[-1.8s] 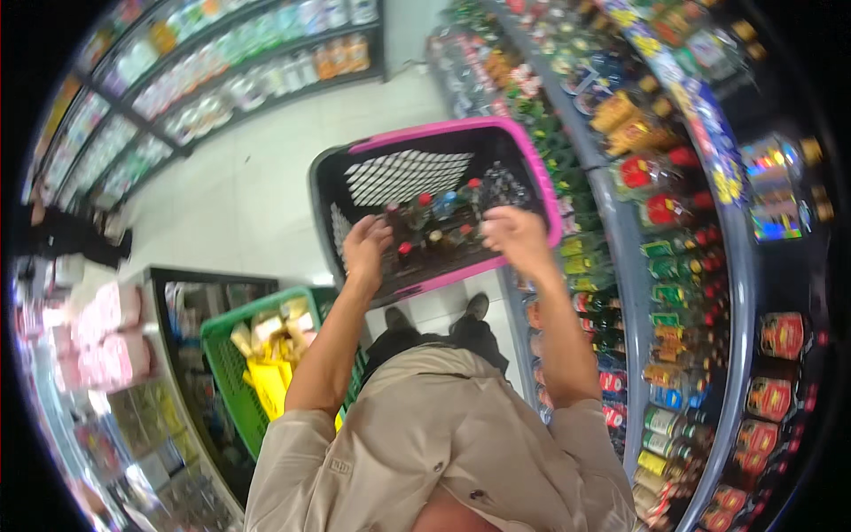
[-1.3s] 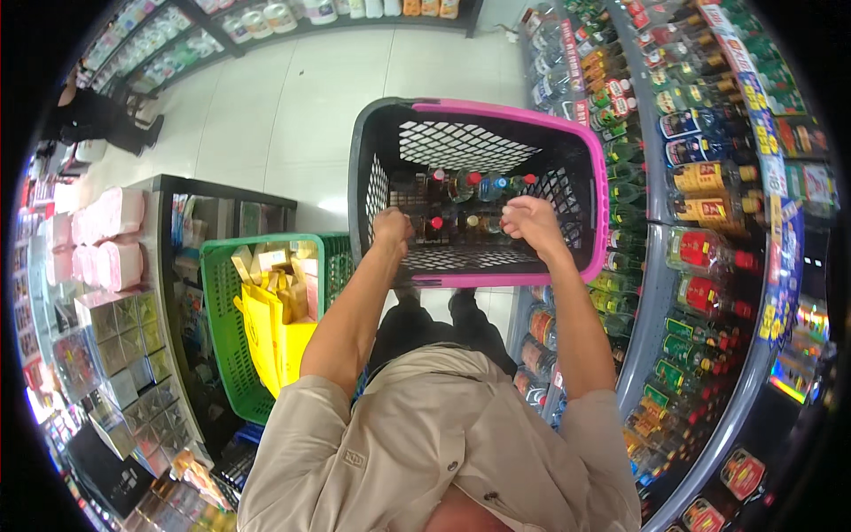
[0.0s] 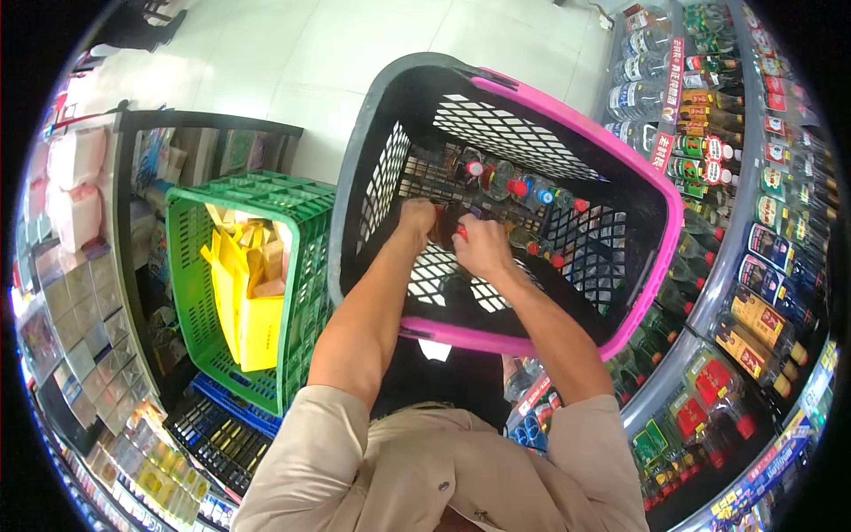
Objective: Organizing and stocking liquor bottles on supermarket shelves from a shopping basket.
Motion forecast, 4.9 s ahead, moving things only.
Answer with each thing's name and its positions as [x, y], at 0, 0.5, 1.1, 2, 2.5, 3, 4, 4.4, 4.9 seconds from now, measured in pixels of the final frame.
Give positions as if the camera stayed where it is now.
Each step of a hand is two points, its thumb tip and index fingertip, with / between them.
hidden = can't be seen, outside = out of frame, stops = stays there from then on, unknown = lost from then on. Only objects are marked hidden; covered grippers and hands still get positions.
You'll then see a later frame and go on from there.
dark liquor bottle with red deer label: [445, 229] [525, 294] [530, 517] outside outside outside outside outside outside
left hand: [436, 212]/[441, 217] [461, 323]/[480, 230] [482, 480]/[551, 446] outside outside outside outside outside outside
right hand: [458, 237]/[464, 228] [588, 351]/[594, 317] outside unknown

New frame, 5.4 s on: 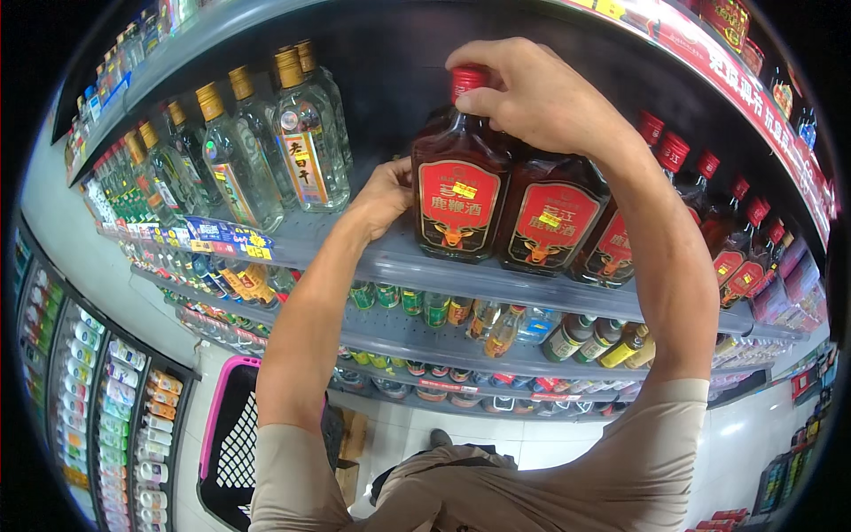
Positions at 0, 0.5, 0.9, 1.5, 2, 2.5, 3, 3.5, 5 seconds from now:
dark liquor bottle with square red label: hidden hidden hidden [279, 471] [279, 471] [280, 473] [271, 479] [221, 486] [340, 155]
left hand: [437, 196]/[441, 168] [430, 201]/[442, 169] [345, 242]/[347, 213] [289, 485]/[285, 480] [287, 487]/[283, 491] [295, 471]/[290, 477] [294, 475]/[277, 483] [261, 484]/[213, 483] [393, 209]/[316, 166]
right hand: [468, 95]/[462, 63] [492, 97]/[491, 45] [361, 352]/[329, 305] [243, 445]/[240, 436] [273, 476]/[270, 463] [275, 476]/[275, 466] [260, 476]/[257, 470] [218, 487]/[209, 477] [315, 91]/[327, 74]

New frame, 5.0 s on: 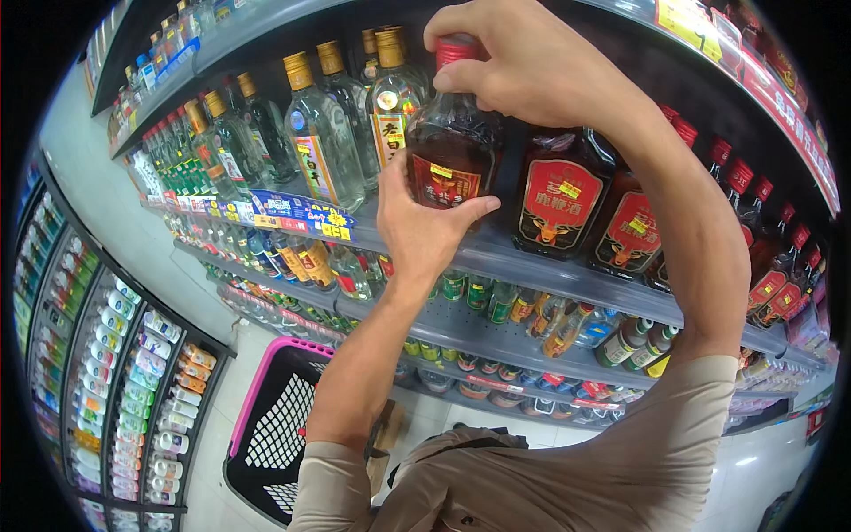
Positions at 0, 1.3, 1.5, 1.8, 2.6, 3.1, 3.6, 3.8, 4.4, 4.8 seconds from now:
dark liquor bottle with square red label: [452, 140] [466, 144] [466, 148] [468, 147] [467, 155] stops
gold-capped amber bottle with blue label: [325, 460] [325, 460] [325, 460] [325, 460] [325, 460] [325, 460] [325, 460] [325, 460] [345, 451] [351, 449]
left hand: [492, 200]/[414, 150] [500, 194]/[425, 155] [502, 196]/[424, 155] [501, 198]/[426, 156] [464, 227]/[403, 176] [395, 403]/[371, 383] [296, 478]/[296, 475] [291, 481]/[292, 481] [344, 459]/[340, 458] [361, 459]/[357, 455]
right hand: [456, 72]/[463, 57] [460, 77]/[454, 62] [461, 80]/[456, 65] [461, 79]/[457, 63] [479, 78]/[488, 34] [327, 323]/[319, 299] [291, 423]/[291, 415] [317, 429]/[318, 422] [347, 451]/[345, 439] [347, 448]/[346, 442]

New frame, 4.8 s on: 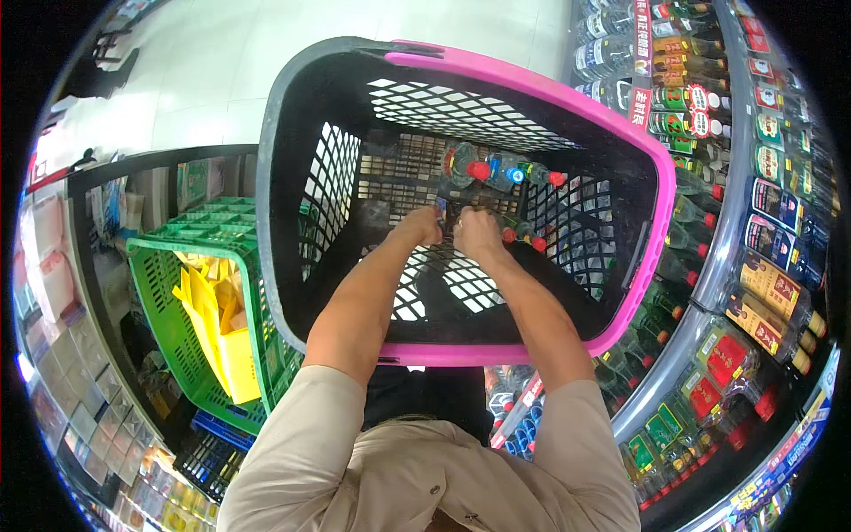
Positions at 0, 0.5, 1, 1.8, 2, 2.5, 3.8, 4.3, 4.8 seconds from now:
gold-capped amber bottle with blue label: [448, 217] [488, 261] [556, 450] outside outside outside outside outside outside
left hand: [434, 234]/[435, 217] [441, 284]/[457, 217] [474, 401]/[496, 362] [480, 476]/[540, 480] [481, 494]/[539, 500] outside outside outside outside
right hand: [456, 230]/[466, 223] [545, 295]/[544, 268] [637, 492]/[657, 457] outside outside outside outside outside outside

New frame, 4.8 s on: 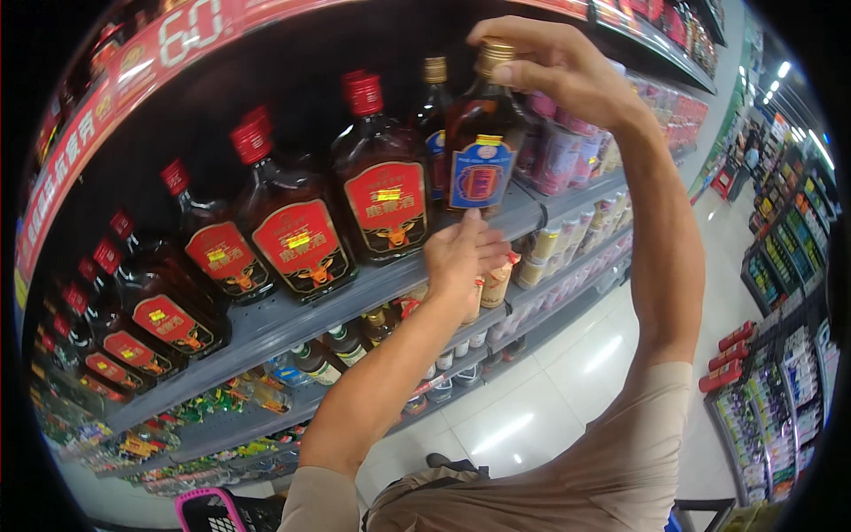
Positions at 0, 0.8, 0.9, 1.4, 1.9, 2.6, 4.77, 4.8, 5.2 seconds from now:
gold-capped amber bottle with blue label: [484, 144] [458, 157] [458, 159] [458, 158] [457, 159] [458, 157] [452, 198] [452, 198] hidden
left hand: [477, 210]/[489, 229] [467, 214]/[475, 225] [467, 215]/[475, 225] [470, 220]/[476, 226] [462, 225]/[469, 228] [415, 281]/[428, 271] [369, 480]/[374, 474] [367, 483]/[372, 476] [324, 518]/[330, 512]
right hand: [498, 78]/[480, 50] [461, 95]/[439, 67] [460, 96]/[439, 70] [454, 93]/[435, 69] [449, 90]/[433, 72] [454, 90]/[433, 70] [395, 454]/[386, 451] [389, 470]/[382, 467] [353, 526]/[350, 524]

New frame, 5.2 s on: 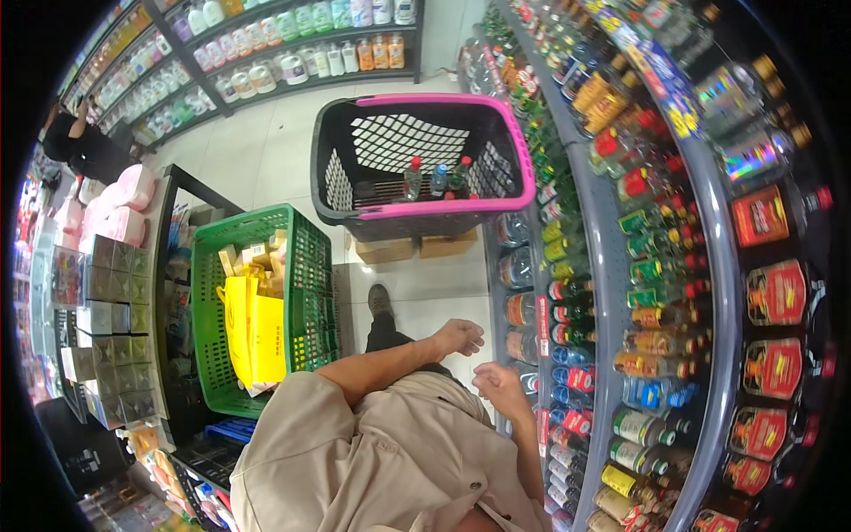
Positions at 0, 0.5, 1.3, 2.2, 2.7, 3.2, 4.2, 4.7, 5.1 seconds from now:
clear liquor bottle with red cap: [414, 178] [414, 178] [411, 180] [403, 142] [466, 149] [597, 204] [638, 194] stops
left hand: [480, 329]/[482, 333] [390, 189]/[395, 189] [412, 195]/[399, 186] [413, 176]/[395, 139] [466, 194]/[463, 125] [573, 238]/[588, 166] [626, 222]/[622, 169] stops
right hand: [475, 380]/[475, 371] [446, 232]/[446, 230] [408, 170]/[422, 171] [408, 134]/[416, 134] [469, 152]/[492, 139] [611, 206]/[639, 199] [648, 197]/[665, 189] [651, 189]/[668, 184] [655, 183]/[663, 185]

